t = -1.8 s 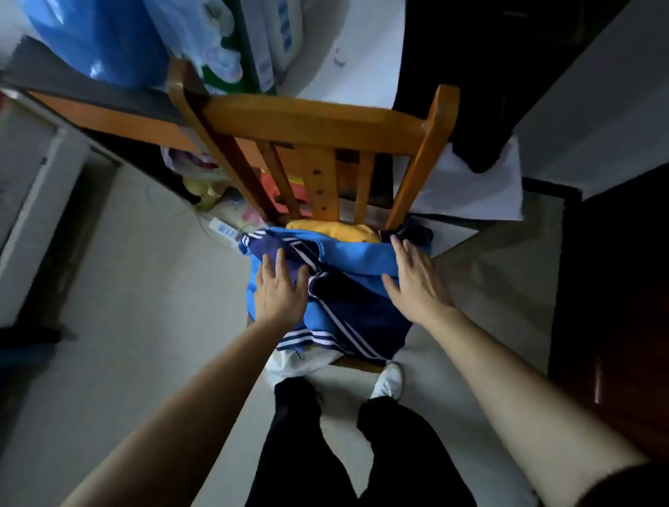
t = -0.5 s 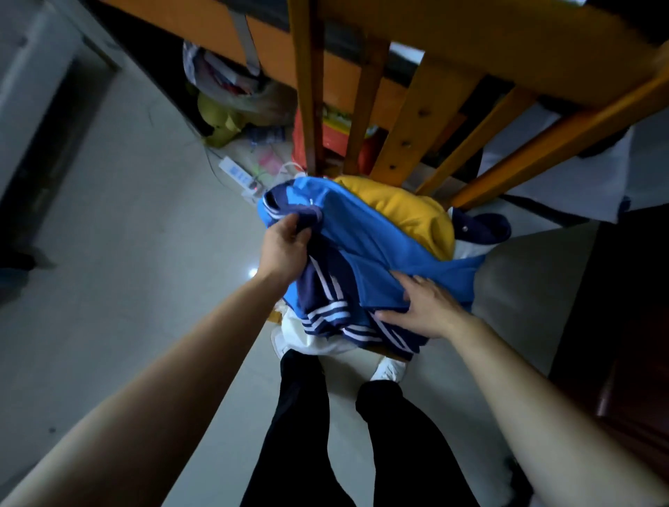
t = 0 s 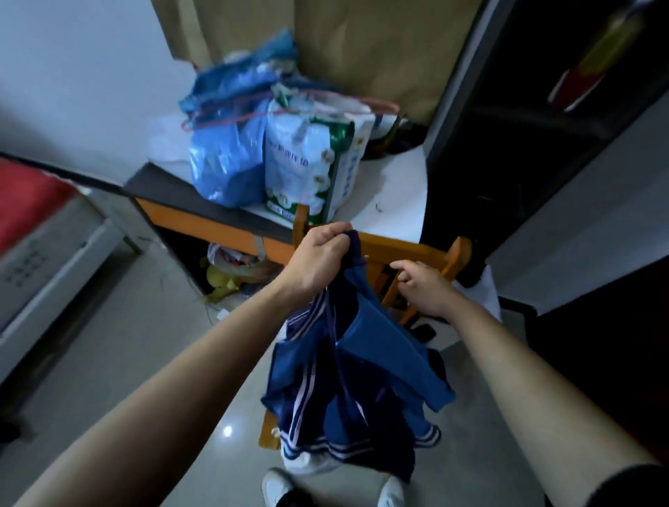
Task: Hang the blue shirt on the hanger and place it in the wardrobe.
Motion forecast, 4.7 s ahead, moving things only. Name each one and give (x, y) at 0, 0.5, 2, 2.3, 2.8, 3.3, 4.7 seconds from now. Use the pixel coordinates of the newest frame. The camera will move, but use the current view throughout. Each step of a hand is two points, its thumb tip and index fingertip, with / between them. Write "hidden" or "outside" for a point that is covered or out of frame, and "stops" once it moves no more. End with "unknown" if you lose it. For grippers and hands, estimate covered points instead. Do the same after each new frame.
blue jacket with white stripes: (350, 371) (546, 418) hidden hidden hidden hidden hidden
left hand: (342, 245)/(352, 253) (476, 59)/(540, 78) unknown
right hand: (403, 281)/(391, 264) (450, 222)/(423, 160) unknown

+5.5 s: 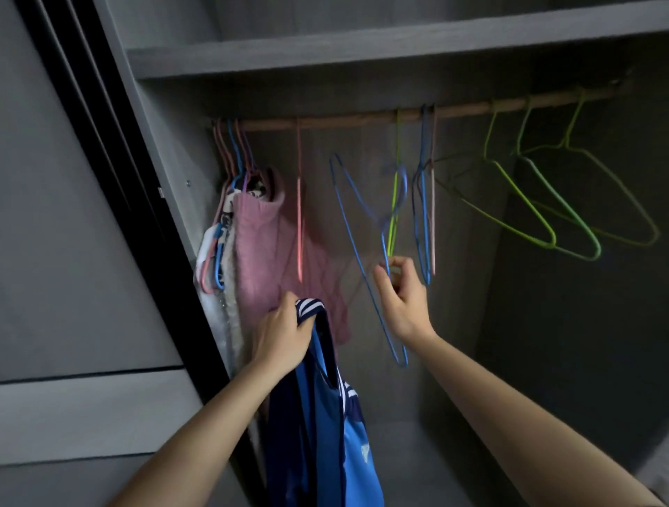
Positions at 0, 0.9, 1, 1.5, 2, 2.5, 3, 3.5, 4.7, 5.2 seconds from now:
blue jacket with white stripes: (319, 413) (402, 469) (418, 493) outside outside outside outside outside (511, 472) outside
blue wire hanger: (371, 251) outside outside outside outside outside (636, 429) (588, 434) (606, 298) (532, 311)
left hand: (309, 309)/(298, 310) (407, 365)/(414, 358) (426, 375)/(435, 368) (517, 367)/(520, 353) (601, 363)/(627, 351) (637, 409)/(625, 404) (620, 397)/(624, 397) (552, 396)/(580, 396) (544, 281)/(598, 275) (475, 295)/(502, 284)
right hand: (378, 268)/(381, 271) outside outside outside outside outside outside outside (567, 465)/(563, 442) outside

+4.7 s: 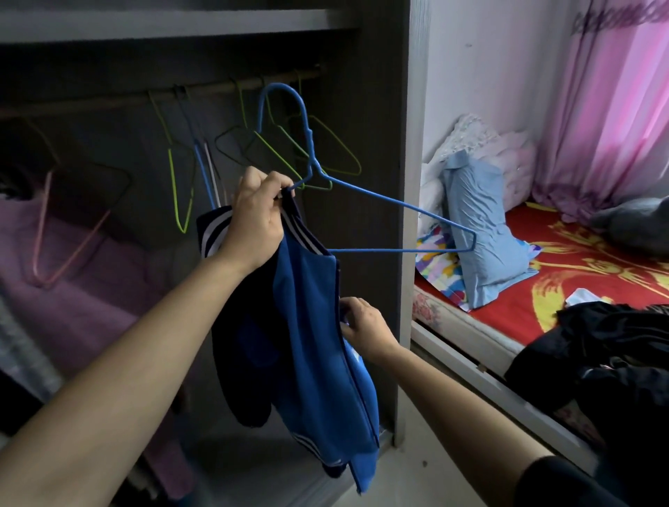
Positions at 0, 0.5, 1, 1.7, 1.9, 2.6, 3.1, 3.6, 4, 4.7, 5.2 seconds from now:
blue jacket with white stripes: (298, 335) (312, 356) (313, 325) (338, 362) (338, 361) (331, 320) (252, 349) (170, 338) (133, 271) (163, 270) (135, 308)
blue wire hanger: (324, 209) (303, 236) (302, 228) (317, 251) (323, 237) (314, 214) (215, 226) (133, 214) (86, 153) (109, 160) (75, 157)
left hand: (269, 203)/(290, 190) (248, 231)/(264, 218) (254, 228)/(268, 217) (281, 260)/(284, 246) (297, 256)/(296, 243) (284, 227)/(283, 216) (196, 240)/(197, 228) (136, 231)/(141, 222) (58, 199)/(35, 169) (66, 198)/(58, 176) (90, 200)/(72, 184)
right hand: (340, 320)/(338, 309) (381, 277)/(404, 267) (420, 259)/(418, 259) (394, 230)/(396, 234) (373, 245)/(382, 260) (373, 235)/(385, 198) (272, 241)/(284, 253) (181, 221)/(203, 235) (140, 165)/(156, 182) (127, 187)/(145, 196) (202, 200)/(218, 180)

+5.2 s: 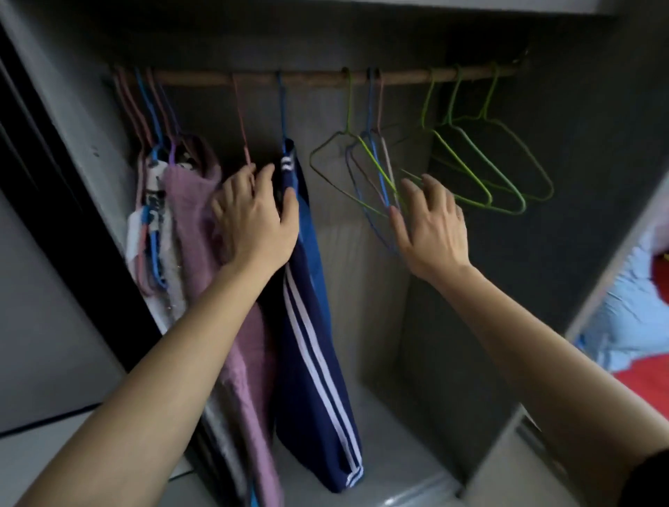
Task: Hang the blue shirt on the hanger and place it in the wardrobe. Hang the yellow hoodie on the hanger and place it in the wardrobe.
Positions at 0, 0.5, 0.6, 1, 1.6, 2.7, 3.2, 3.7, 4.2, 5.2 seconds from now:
left hand: (288, 192)/(269, 169) (582, 269)/(554, 217) outside unknown
right hand: (394, 209)/(409, 187) outside outside unknown

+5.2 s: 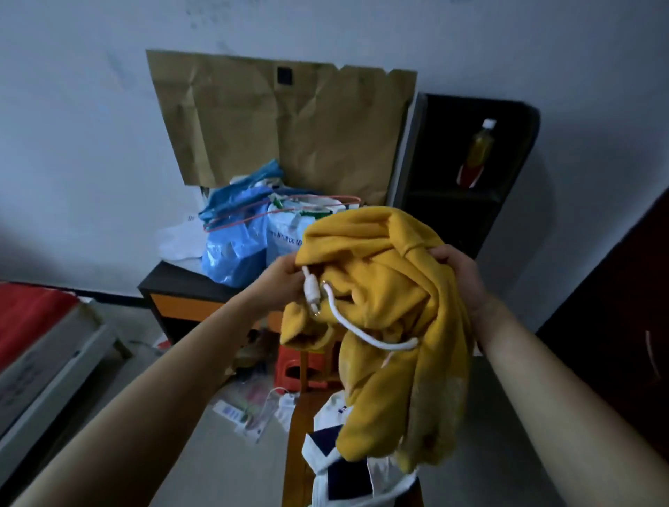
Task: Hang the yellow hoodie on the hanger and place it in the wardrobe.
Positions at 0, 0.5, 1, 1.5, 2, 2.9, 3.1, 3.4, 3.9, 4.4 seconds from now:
yellow hoodie: (382, 314) (351, 311) (320, 369) (271, 433) outside hidden hidden hidden hidden hidden
left hand: (313, 272)/(324, 276) (325, 186)/(336, 192) (267, 294)/(264, 274) outside outside unknown
right hand: (425, 250)/(402, 263) (407, 269)/(408, 253) (312, 305)/(305, 313) (150, 307)/(139, 349) outside unknown

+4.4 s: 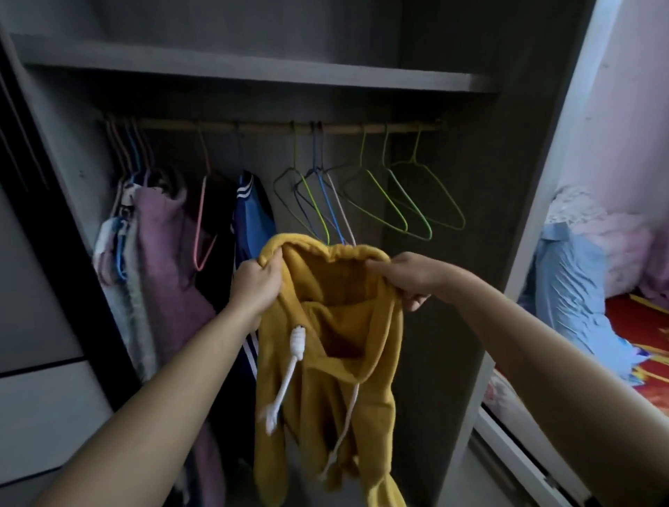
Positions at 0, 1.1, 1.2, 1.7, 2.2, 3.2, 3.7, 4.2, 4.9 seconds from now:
yellow hoodie: (329, 361) (292, 331) (295, 334) (299, 362) (352, 400) (375, 395) (376, 391) (386, 371) (383, 379)
lime green wire hanger: (301, 201) (328, 189) (339, 197) (374, 293) (413, 377) (475, 348) (405, 389) (413, 330) (428, 331)
left hand: (277, 244)/(280, 279) (263, 234)/(263, 241) (265, 236)/(266, 242) (296, 255)/(295, 261) (356, 292)/(360, 292) (346, 315)/(351, 320) (369, 292)/(375, 297) (387, 259)/(375, 255) (371, 251)/(370, 258)
right hand: (371, 263)/(379, 287) (342, 205)/(335, 218) (352, 232)/(348, 245) (373, 294)/(379, 295) (384, 337)/(386, 346) (480, 303)/(465, 324) (392, 357)/(392, 381) (419, 281)/(405, 306) (428, 286)/(431, 311)

